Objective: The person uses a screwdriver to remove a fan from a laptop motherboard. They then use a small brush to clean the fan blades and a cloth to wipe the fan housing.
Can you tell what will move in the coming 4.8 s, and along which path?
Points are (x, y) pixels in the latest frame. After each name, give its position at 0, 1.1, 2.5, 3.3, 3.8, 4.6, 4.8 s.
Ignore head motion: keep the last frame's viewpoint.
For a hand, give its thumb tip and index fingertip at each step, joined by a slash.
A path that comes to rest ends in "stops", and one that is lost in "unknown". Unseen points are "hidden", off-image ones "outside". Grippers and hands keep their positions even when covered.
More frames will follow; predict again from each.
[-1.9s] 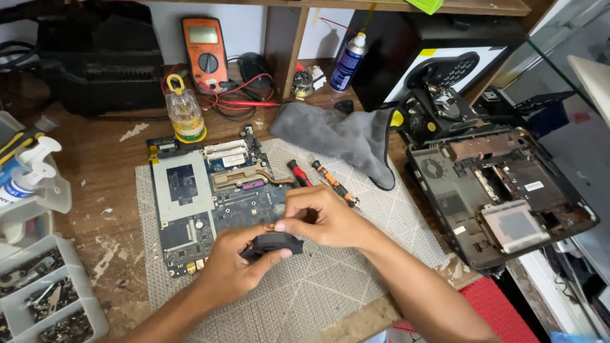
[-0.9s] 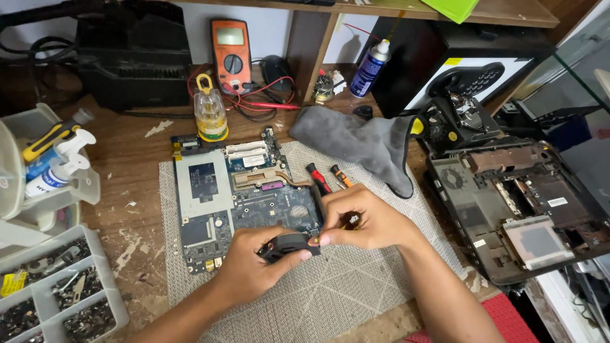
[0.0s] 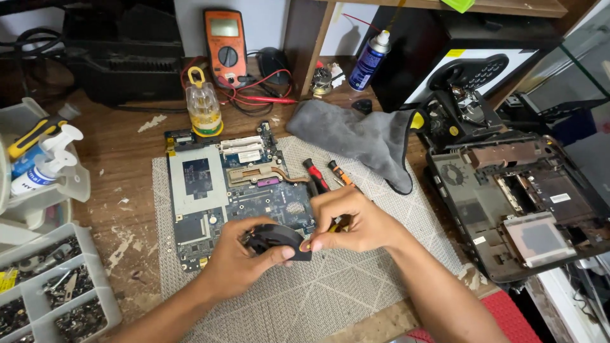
black laptop cooling fan: (277, 240) (263, 217) (266, 233) (271, 237) (268, 228) (262, 223) (262, 227)
small yellow-handled brush: (332, 230) (311, 215) (328, 252) (329, 244) (326, 247) (339, 239) (313, 224)
left hand: (293, 254)/(293, 240) (277, 223)/(280, 209) (281, 235)/(277, 220) (287, 239)/(284, 224) (286, 235)/(277, 223) (281, 228)/(270, 210) (283, 231)/(272, 213)
right hand: (313, 247)/(323, 243) (298, 213)/(319, 225) (299, 210)/(299, 213) (302, 204)/(303, 208) (302, 208)/(303, 214) (317, 211)/(313, 212) (303, 222)/(298, 221)

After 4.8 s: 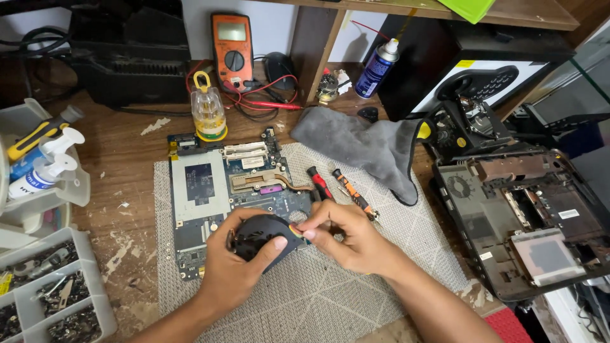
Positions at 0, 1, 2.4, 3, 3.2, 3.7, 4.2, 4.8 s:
black laptop cooling fan: (264, 236) (288, 263) (286, 262) (280, 258) (281, 260) (282, 263) (281, 258) (277, 249)
small yellow-handled brush: (316, 235) (305, 235) (316, 244) (314, 243) (314, 244) (322, 247) (329, 242) (324, 234)
left hand: (285, 242)/(274, 222) (309, 271)/(303, 260) (312, 280)/(299, 261) (305, 269)/(299, 252) (307, 277)/(299, 259) (308, 277)/(298, 264) (306, 272)/(301, 255) (298, 261)/(293, 244)
right hand: (306, 233)/(301, 232) (301, 238)/(297, 236) (315, 251)/(307, 254) (307, 246)/(311, 252) (311, 249)/(310, 255) (307, 246)/(301, 252) (308, 240)/(300, 241) (316, 233)/(318, 240)

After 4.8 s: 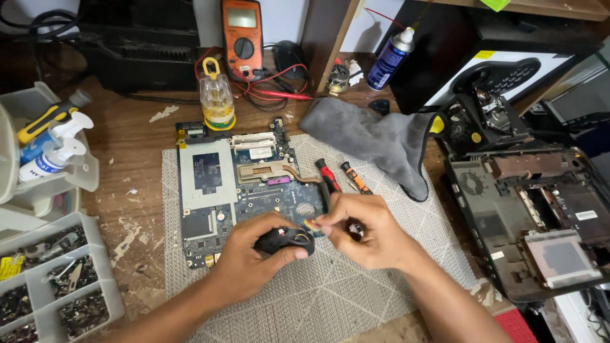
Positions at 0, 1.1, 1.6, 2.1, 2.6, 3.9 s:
black laptop cooling fan: (285, 242) (286, 247) (278, 235) (276, 233) (281, 240) (269, 222)
small yellow-handled brush: (334, 228) (328, 232) (328, 231) (322, 225) (324, 228) (333, 252)
left hand: (306, 254)/(302, 237) (305, 258)/(302, 242) (296, 241)/(292, 230) (295, 242)/(288, 228) (301, 249)/(295, 240) (279, 218)/(278, 208)
right hand: (325, 227)/(327, 235) (312, 232)/(311, 235) (313, 233)/(324, 242) (310, 229)/(318, 234) (314, 230)/(320, 237) (307, 227)/(313, 234)

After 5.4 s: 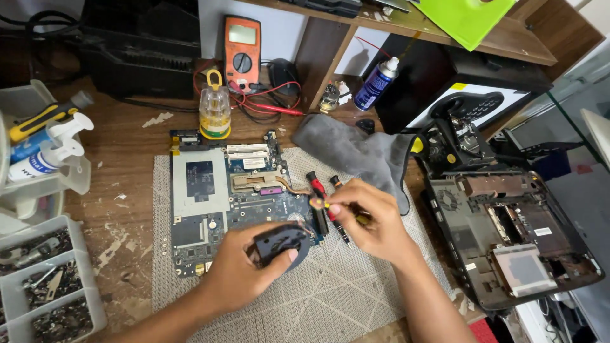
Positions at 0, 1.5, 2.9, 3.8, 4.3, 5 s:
black laptop cooling fan: (281, 245) (286, 250) (261, 234) (276, 244) (272, 243) (276, 249)
small yellow-handled brush: (343, 211) (329, 232) (326, 247) (326, 246) (322, 238) (339, 235)
left hand: (295, 255)/(302, 231) (298, 259)/(306, 236) (279, 241)/(281, 228) (292, 251)/(295, 240) (290, 247)/(292, 231) (297, 254)/(302, 234)
right hand: (331, 208)/(325, 206) (322, 235)/(317, 229) (310, 237)/(310, 237) (312, 230)/(308, 227) (315, 241)/(316, 238) (322, 241)/(323, 237)

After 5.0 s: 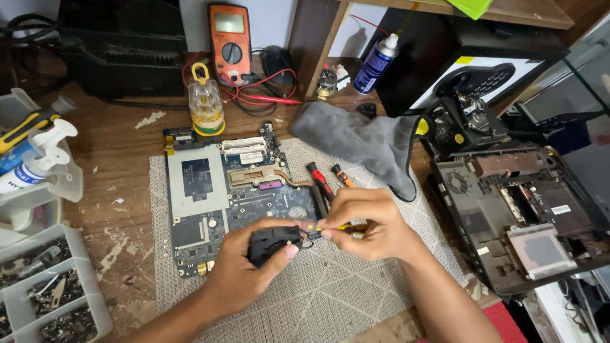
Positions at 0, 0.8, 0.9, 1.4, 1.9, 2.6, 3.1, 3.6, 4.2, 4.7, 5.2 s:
black laptop cooling fan: (274, 244) (274, 240) (278, 245) (284, 256) (280, 262) (283, 263) (288, 270) (291, 274) (286, 266) stops
small yellow-handled brush: (338, 227) (319, 226) (330, 226) (320, 236) (301, 249) (300, 249) (299, 251) (297, 250) (304, 247) (301, 240) (305, 234)
left hand: (296, 249)/(301, 228) (295, 248)/(296, 234) (299, 254)/(296, 242) (307, 267)/(303, 263) (305, 293)/(292, 272) (307, 295)/(290, 274) (311, 302)/(294, 280) (312, 305)/(295, 285) (308, 298)/(288, 279) (309, 300)/(297, 280) (309, 299)/(299, 277)
right hand: (321, 233)/(322, 230) (313, 233)/(310, 229) (318, 232)/(312, 226) (309, 244)/(303, 240) (305, 249)/(298, 246) (305, 245)/(299, 246) (303, 249)/(299, 250) (301, 248)/(294, 247) (303, 251)/(296, 248) (297, 245)/(289, 242) (295, 243)/(287, 239)

